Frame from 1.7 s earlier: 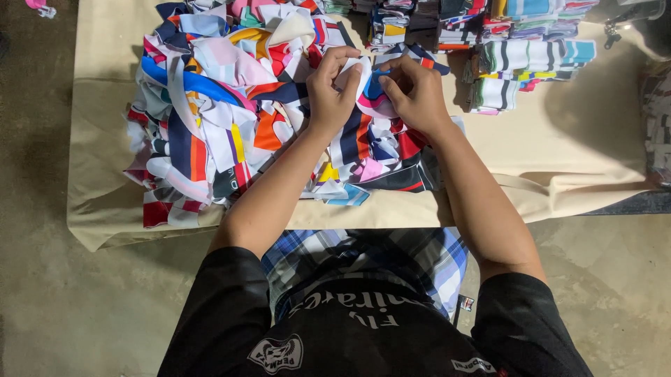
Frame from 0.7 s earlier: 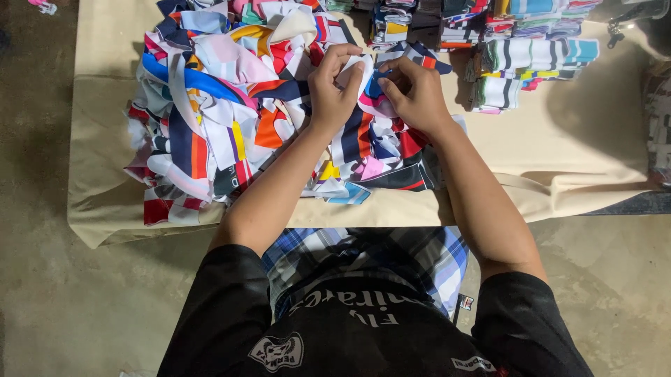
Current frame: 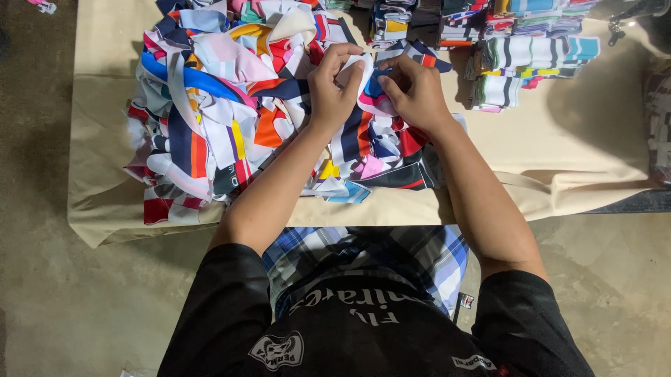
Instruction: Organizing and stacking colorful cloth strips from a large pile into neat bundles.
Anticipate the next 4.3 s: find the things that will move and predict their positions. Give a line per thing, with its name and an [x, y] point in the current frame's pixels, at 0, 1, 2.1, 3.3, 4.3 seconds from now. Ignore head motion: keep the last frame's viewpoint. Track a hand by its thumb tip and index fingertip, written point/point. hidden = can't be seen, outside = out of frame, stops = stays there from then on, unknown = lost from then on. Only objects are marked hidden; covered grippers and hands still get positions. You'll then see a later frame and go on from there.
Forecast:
blue, pink and white cloth strip: [373, 87] [373, 86] [375, 83] [384, 87] [396, 73]
left hand: [361, 64]/[359, 52] [362, 64]/[360, 52] [367, 72]/[372, 61] [374, 72]/[369, 51] [377, 79]/[380, 69]
right hand: [384, 82]/[383, 69] [384, 81]/[383, 70] [398, 58]/[388, 60] [380, 81]/[383, 82] [408, 83]/[410, 67]

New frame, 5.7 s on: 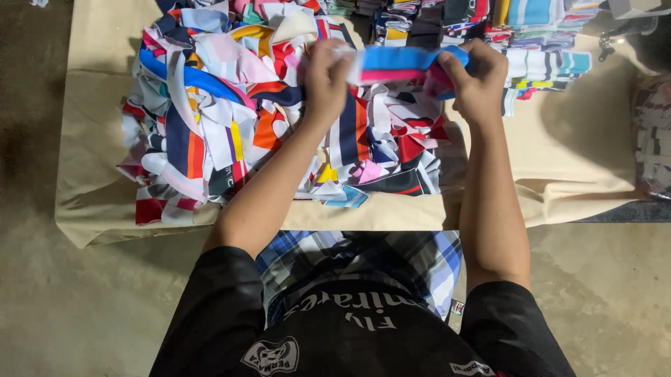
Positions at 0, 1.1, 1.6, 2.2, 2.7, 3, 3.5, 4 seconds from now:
blue, pink and white cloth strip: [404, 64] [402, 44] [440, 63] [420, 97] [386, 93] [367, 77] [401, 68] [400, 102]
left hand: [348, 57]/[345, 46] [312, 45]/[312, 32] [334, 50]/[337, 38] [354, 58]/[349, 38] [362, 67]/[365, 57] [323, 46]/[326, 33] [324, 49]/[326, 37] [391, 96]/[381, 100]
right hand: [444, 56]/[449, 61] [463, 40]/[463, 40] [527, 43]/[530, 35] [487, 51]/[480, 42] [396, 90]/[398, 89] [389, 108]/[393, 80] [464, 48]/[469, 53] [403, 86]/[409, 64]

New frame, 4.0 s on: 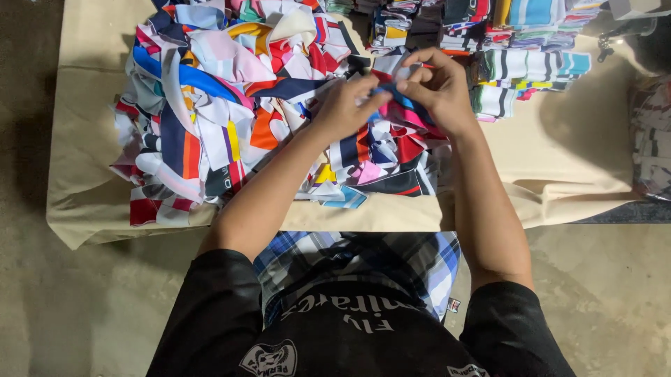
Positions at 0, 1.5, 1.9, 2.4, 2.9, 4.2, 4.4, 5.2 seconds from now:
blue, pink and white cloth strip: [396, 103] [422, 69] [381, 73] [372, 75] [392, 74] [371, 76] [368, 75] [402, 66]
left hand: [387, 97]/[377, 101] [346, 61]/[347, 47] [360, 71]/[357, 65] [364, 77]/[370, 67] [375, 90]/[388, 79] [334, 68]/[344, 60] [328, 60]/[340, 54] [344, 65]/[343, 50]
right hand: [399, 87]/[405, 65] [518, 37]/[514, 50] [388, 75]/[395, 68] [376, 90]/[374, 78] [392, 99]/[393, 56] [397, 98]/[397, 76] [400, 97]/[398, 71] [467, 60]/[469, 57]

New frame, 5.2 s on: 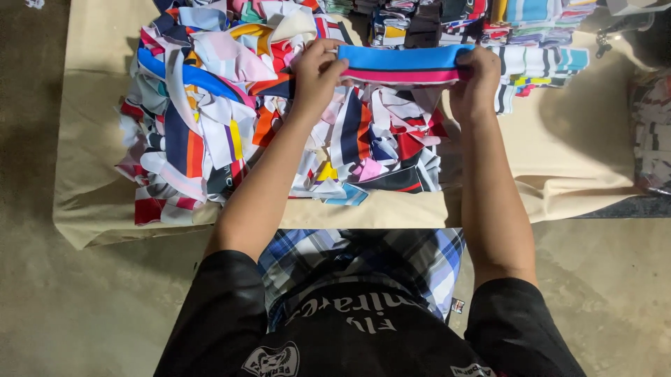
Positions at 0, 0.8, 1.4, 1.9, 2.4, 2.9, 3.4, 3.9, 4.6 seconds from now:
blue, pink and white cloth strip: [404, 64] [377, 72] [386, 83] [386, 87] [397, 84] [378, 86] [379, 93] [385, 82] [381, 74]
left hand: [346, 63]/[344, 48] [378, 81]/[377, 78] [373, 89]/[378, 70] [371, 88]/[375, 75] [378, 97]/[386, 92] [374, 94]/[382, 81] [377, 93]/[385, 88] [376, 91]/[383, 72] [380, 78]/[374, 72]
right hand: [469, 58]/[470, 55] [397, 80]/[389, 65] [395, 91]/[393, 73] [402, 95]/[398, 73] [424, 70]/[424, 64] [400, 84]/[398, 73] [393, 100]/[391, 89] [394, 96]/[397, 65] [385, 80]/[386, 79]

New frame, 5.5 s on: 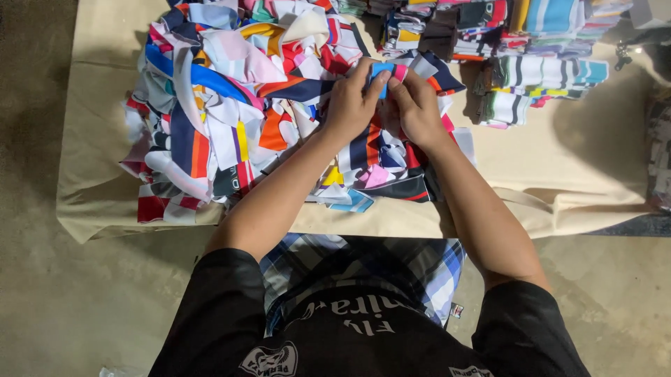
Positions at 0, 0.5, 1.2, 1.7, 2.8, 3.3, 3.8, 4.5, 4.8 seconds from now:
blue, pink and white cloth strip: [386, 75] [383, 84] [385, 84] [388, 85] [563, 95] [461, 113] [418, 113] [478, 105] [527, 94]
left hand: [387, 76]/[378, 72] [381, 82]/[374, 86] [381, 81]/[380, 81] [376, 75]/[378, 92] [399, 95]/[387, 110] [403, 103]/[402, 100] [413, 118]/[414, 116] [406, 115]/[409, 102] [404, 116]/[407, 107]
right hand: [394, 80]/[382, 77] [392, 92]/[380, 87] [397, 79]/[390, 77] [393, 80]/[385, 81] [577, 91]/[569, 102] [469, 106]/[462, 111] [421, 118]/[417, 109] [485, 102]/[477, 105] [535, 94]/[529, 101]

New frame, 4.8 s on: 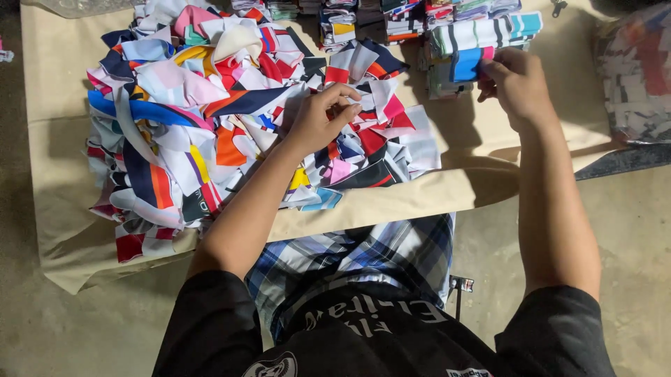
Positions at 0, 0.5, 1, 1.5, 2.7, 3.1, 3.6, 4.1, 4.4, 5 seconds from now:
blue, pink and white cloth strip: [472, 64] [456, 71] [455, 76] [448, 84] stops
navy, orange and white cloth strip: [373, 61] [373, 61] [373, 61] [373, 61] [373, 61] [373, 61] [366, 64] [365, 74] stops
left hand: [358, 110]/[359, 101] [358, 111]/[358, 102] [357, 111]/[358, 102] [355, 113]/[356, 106] [357, 112]/[357, 109] [346, 101]/[347, 92] [358, 111]/[352, 100] [346, 97]/[348, 54] [347, 86]/[346, 89] [354, 87]/[346, 84]
right hand: [485, 62]/[480, 69] [470, 69]/[467, 71] [460, 69]/[472, 63] [416, 96]/[449, 57] [409, 142]/[419, 113] [406, 121]/[414, 106] [373, 97]/[373, 79] [381, 87]/[377, 82] [382, 85]/[379, 80] [379, 91]/[375, 86]

